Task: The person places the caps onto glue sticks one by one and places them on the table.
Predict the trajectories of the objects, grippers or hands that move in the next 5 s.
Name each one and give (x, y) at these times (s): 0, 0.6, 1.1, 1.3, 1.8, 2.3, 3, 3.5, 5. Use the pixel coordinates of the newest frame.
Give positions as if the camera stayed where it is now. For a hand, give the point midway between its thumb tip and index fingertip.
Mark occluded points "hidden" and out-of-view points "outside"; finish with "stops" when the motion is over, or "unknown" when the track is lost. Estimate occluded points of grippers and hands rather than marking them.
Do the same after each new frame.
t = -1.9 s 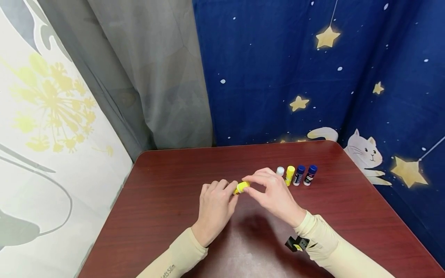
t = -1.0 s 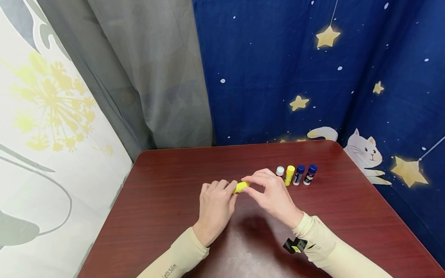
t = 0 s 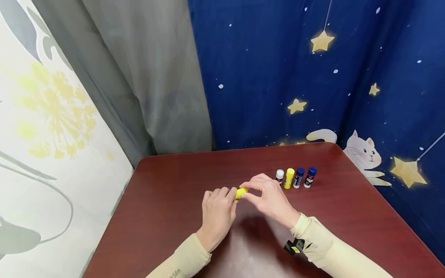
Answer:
yellow glue stick: (236, 196) (239, 181) (251, 172) (254, 171) (259, 174) (262, 177) (266, 180) stops
yellow glue stick cap: (241, 192) (248, 176) (260, 166) (262, 165) (264, 167) (266, 170) stops
left hand: (232, 197) (234, 187) (234, 189) (233, 190) (232, 191) stops
right hand: (236, 193) (241, 176) (254, 165) (256, 165) (259, 167) (260, 171) (261, 173) (261, 172) (260, 168)

